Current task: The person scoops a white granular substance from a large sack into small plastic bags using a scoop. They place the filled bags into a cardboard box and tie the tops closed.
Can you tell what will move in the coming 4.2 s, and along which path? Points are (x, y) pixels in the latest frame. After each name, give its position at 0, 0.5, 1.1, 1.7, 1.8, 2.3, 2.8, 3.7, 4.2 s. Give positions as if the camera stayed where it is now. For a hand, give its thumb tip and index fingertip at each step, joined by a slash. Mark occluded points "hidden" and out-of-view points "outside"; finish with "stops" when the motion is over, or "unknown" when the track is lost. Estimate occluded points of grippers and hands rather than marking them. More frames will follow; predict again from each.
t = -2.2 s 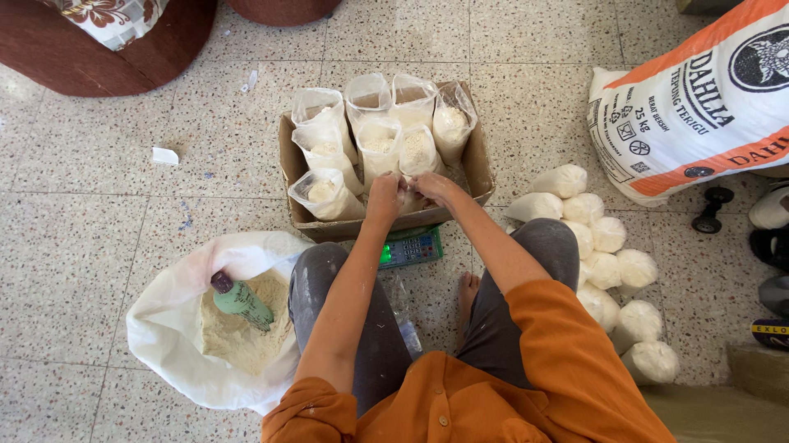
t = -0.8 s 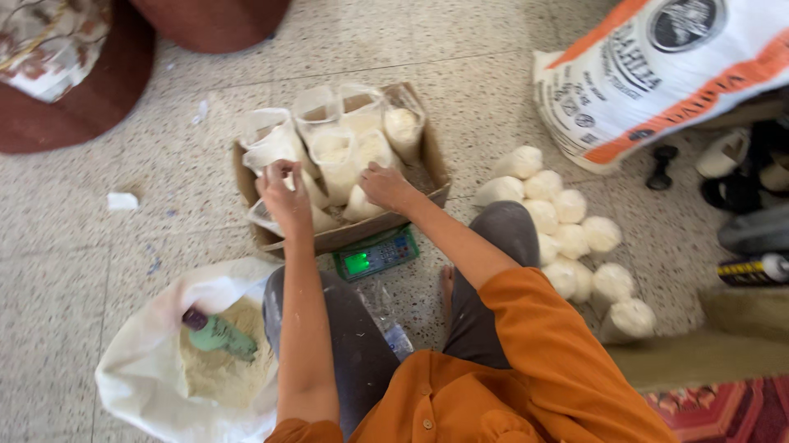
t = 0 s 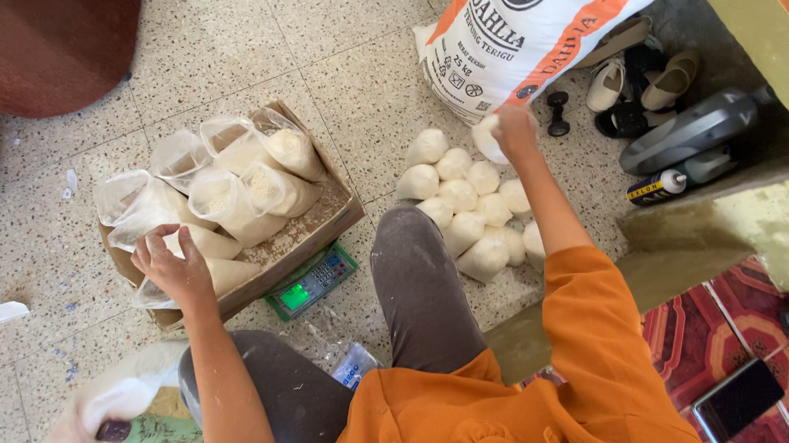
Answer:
small plastic bag of flour: (489, 139) (499, 162) (500, 174) stops
small plastic bag of flour: (219, 277) (208, 274) (208, 262) (221, 254) (231, 250) (250, 231) (267, 229) (272, 229) (270, 223)
left hand: (184, 234)/(175, 236) (149, 245)/(143, 247) (173, 255)/(130, 262) (186, 243)/(189, 243) (189, 242)/(190, 238) (220, 220)/(206, 227) (240, 219)/(239, 219) (262, 232)/(246, 222) (244, 216)/(254, 216)
right hand: (497, 125)/(502, 120) (502, 156)/(503, 157) (252, 228)/(225, 214) (244, 233)/(246, 233) (246, 232)/(249, 230) (278, 202)/(275, 205) (289, 217)/(290, 220) (281, 230)/(285, 200) (262, 197)/(269, 202)

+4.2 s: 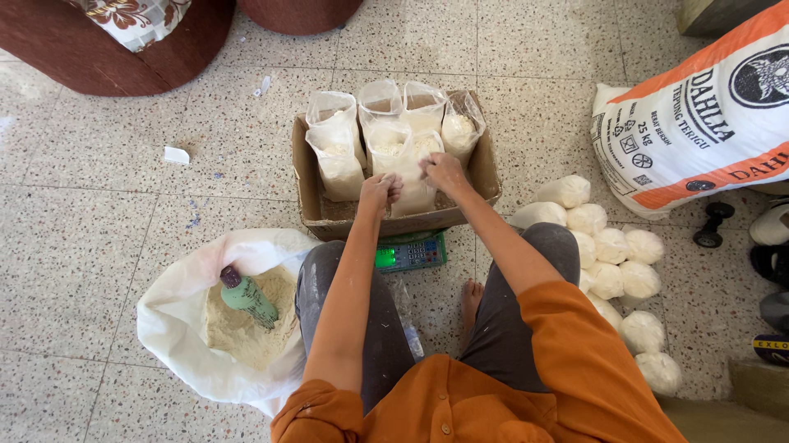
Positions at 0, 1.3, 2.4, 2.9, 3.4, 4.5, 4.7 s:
left hand: (392, 173)/(399, 177) (404, 166)/(408, 163) (409, 178)/(408, 175) (406, 187)/(398, 173) (401, 185)/(393, 174) (409, 197)/(404, 198) (403, 186)/(401, 191)
right hand: (419, 164)/(421, 171) (419, 152)/(423, 158) (414, 178)/(417, 174) (406, 187)/(408, 182) (408, 185)/(408, 185) (422, 174)/(420, 177) (413, 181)/(413, 177)

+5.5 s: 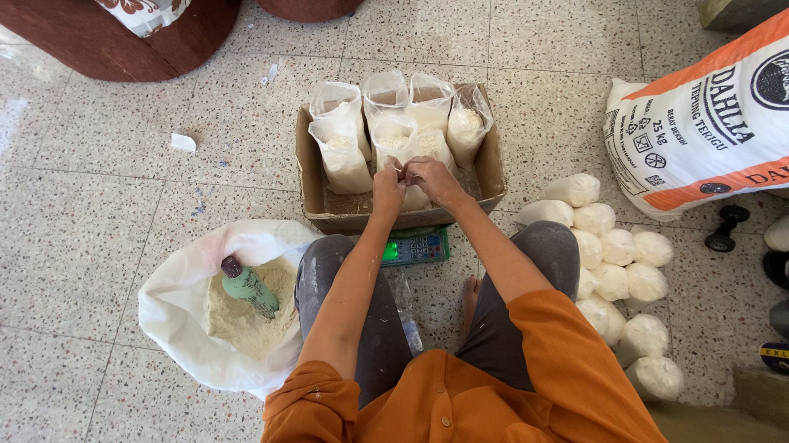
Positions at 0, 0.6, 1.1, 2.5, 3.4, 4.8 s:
small plastic bag of flour: (414, 194) (413, 196) (413, 195) (403, 194) (719, 283) (670, 312)
small plastic bag of flour: (341, 156) (341, 156) (341, 156) (346, 153) (380, 165) (407, 176)
left hand: (406, 178)/(400, 167) (404, 179)/(393, 168) (409, 183)/(403, 179) (329, 126)/(293, 130) (362, 147)/(367, 145) (381, 169)/(376, 160)
right hand: (409, 182)/(411, 177) (408, 178)/(410, 179) (407, 179)/(409, 184) (410, 189)/(410, 177) (731, 273)/(742, 271) (423, 168)/(430, 167)

